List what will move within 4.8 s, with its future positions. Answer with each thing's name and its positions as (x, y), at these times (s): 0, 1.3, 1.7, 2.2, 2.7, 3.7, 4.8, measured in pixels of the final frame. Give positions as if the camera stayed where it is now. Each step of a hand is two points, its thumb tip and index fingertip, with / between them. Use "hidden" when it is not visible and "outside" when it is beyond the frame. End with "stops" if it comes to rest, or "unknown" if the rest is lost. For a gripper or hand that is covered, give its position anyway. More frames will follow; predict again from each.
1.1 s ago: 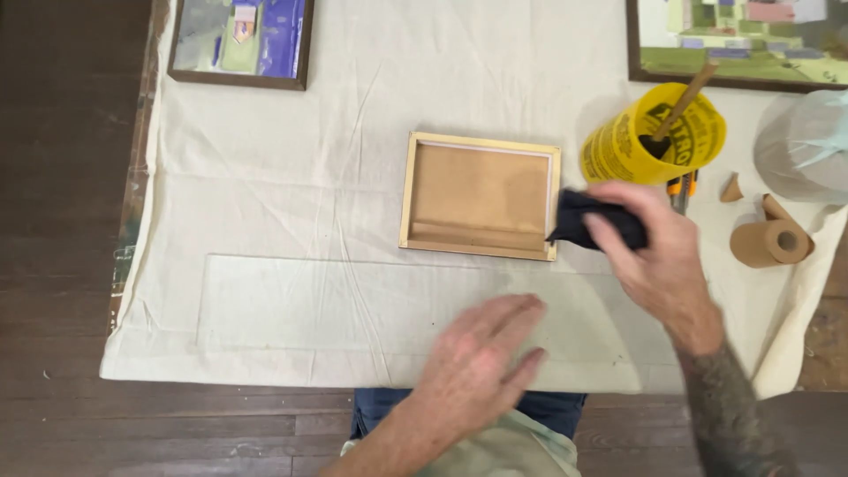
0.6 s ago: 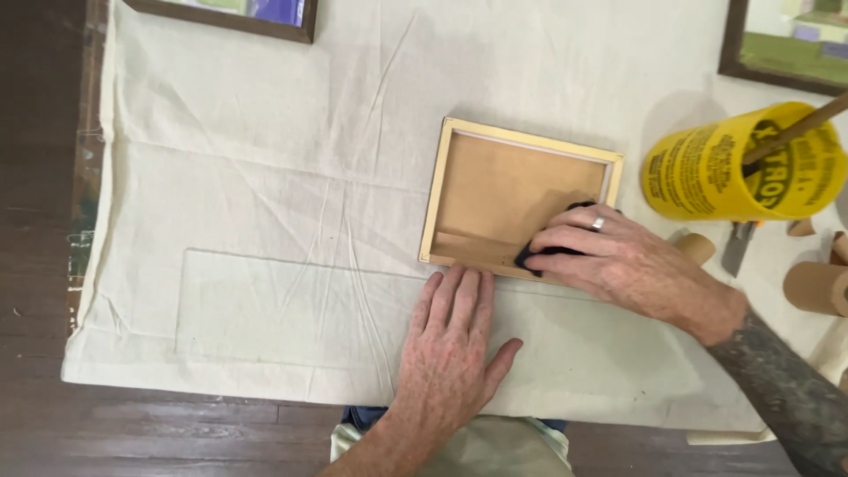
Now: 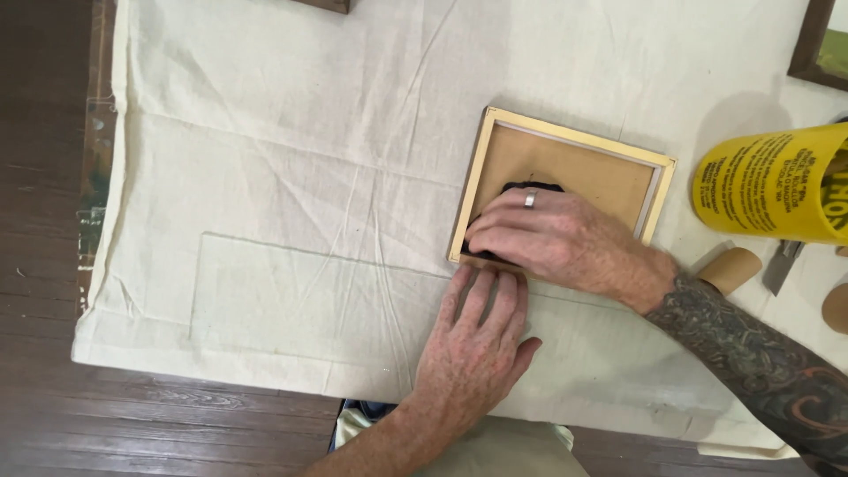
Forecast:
black cloth rag: (517, 223) (516, 183) (524, 238) (631, 229) (623, 264) (633, 300) (519, 266)
left hand: (536, 338)/(518, 276) (494, 284)/(484, 160) (489, 271)/(485, 163) (488, 268)/(489, 168) (484, 266)/(487, 167) (499, 291)/(493, 161) (499, 280)/(493, 163)
right hand: (480, 245)/(470, 245) (517, 210)/(491, 202) (510, 264)/(490, 259) (634, 281)/(608, 270) (635, 270)/(604, 261) (606, 303)/(603, 284) (498, 273)/(490, 258)

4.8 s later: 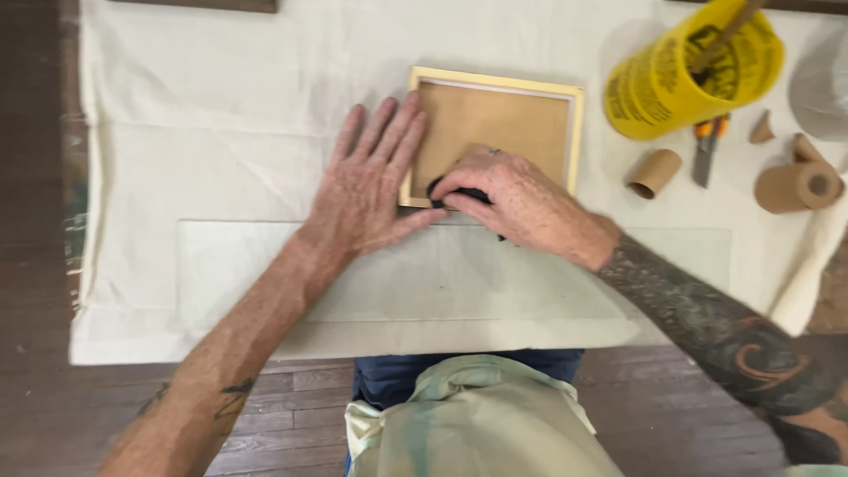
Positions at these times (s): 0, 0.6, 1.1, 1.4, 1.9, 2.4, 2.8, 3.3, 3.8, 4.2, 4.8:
small wooden frame with brown paper backing: (492, 144) (492, 144) (492, 144) (492, 144) (492, 144) (484, 79) (486, 106) stops
black cloth rag: (465, 197) (462, 198) (473, 185) (563, 192) (554, 158) (638, 255) (536, 275) (602, 251) (590, 169) (458, 95) (448, 76)
left hand: (452, 215)/(423, 114) (444, 219)/(421, 112) (435, 239)/(422, 116) (445, 239)/(422, 115) (480, 247)/(465, 210) (425, 153)/(401, 103) (458, 34)/(481, 30) (393, 71)/(390, 52) (400, 72)/(395, 16) (408, 100)/(401, 24) (404, 98)/(399, 23)
right hand: (448, 206)/(439, 197) (443, 212)/(439, 202) (444, 219)/(421, 203) (549, 236)/(532, 219) (532, 113)/(527, 67) (584, 185)/(571, 145) (525, 194)/(500, 162) (578, 181)/(580, 152) (588, 125)/(584, 100) (423, 79)/(420, 56) (424, 81)/(419, 65)

